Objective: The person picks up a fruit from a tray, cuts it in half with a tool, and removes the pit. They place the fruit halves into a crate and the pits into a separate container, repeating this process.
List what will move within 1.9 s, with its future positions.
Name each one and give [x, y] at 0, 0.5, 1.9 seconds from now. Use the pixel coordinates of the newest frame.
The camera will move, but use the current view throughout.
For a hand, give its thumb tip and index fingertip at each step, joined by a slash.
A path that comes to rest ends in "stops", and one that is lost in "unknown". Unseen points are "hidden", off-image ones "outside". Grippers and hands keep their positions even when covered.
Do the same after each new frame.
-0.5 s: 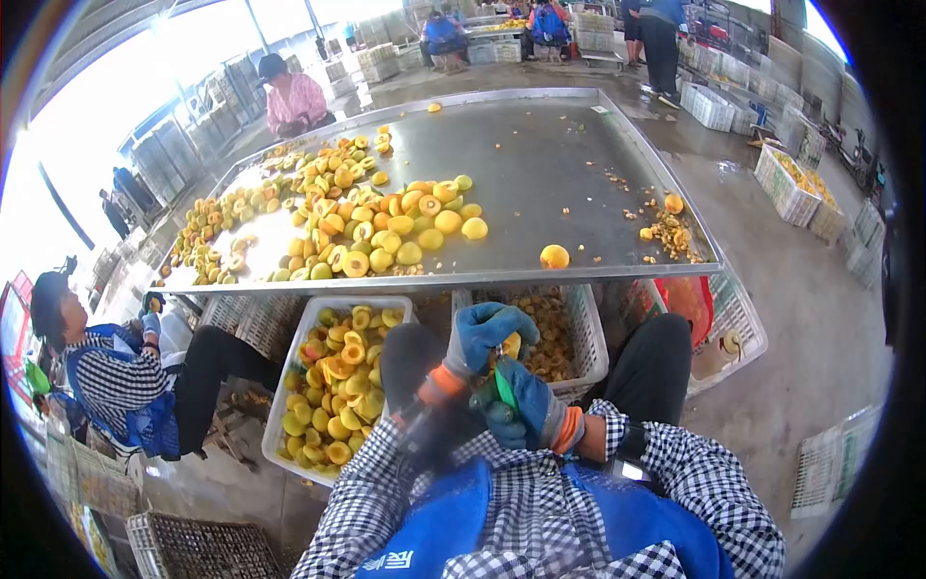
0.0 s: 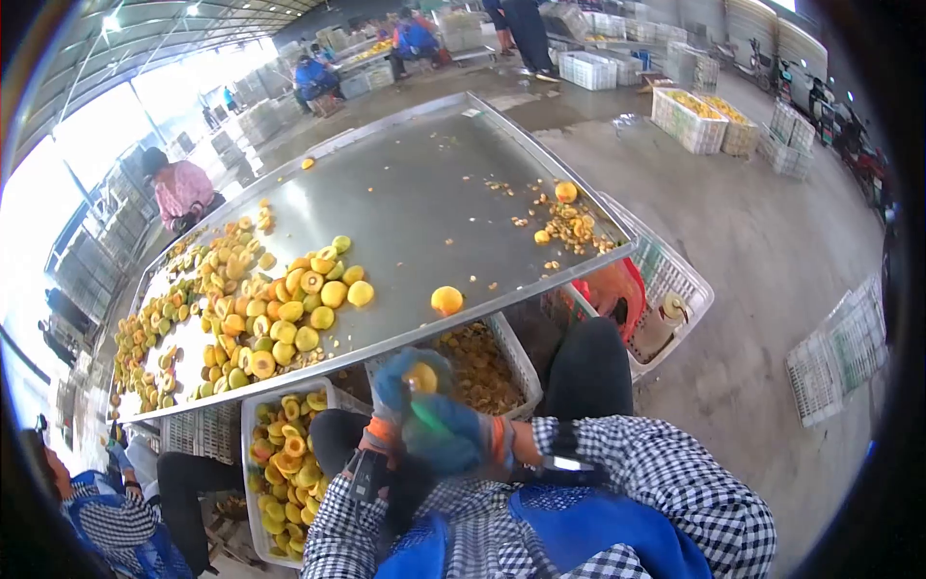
green-handled pitting knife: [427, 415] [437, 394] [415, 395]
orange-yellow peach: [447, 301] [447, 301] [397, 390]
left hand: [417, 359]/[436, 371] [342, 336]/[324, 322] [384, 370]/[403, 377]
right hand: [429, 405]/[417, 443] [434, 405]/[442, 400] [415, 408]/[431, 400]

